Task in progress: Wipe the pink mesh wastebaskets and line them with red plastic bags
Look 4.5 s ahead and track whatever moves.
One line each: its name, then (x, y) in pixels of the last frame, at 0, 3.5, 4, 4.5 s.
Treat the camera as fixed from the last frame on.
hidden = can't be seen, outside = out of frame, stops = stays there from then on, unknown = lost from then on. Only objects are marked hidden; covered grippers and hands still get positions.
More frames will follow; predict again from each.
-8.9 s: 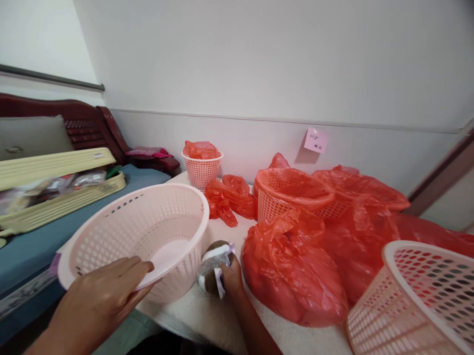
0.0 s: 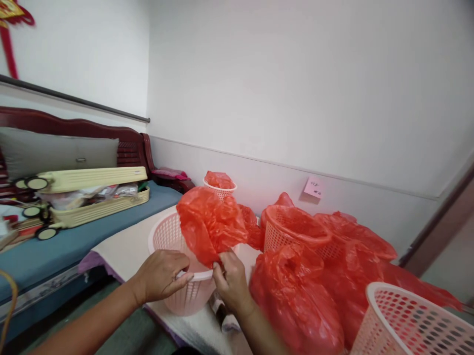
empty pink mesh wastebasket: (180, 261) (194, 248) stops
red plastic bag: (210, 226) hidden hidden outside

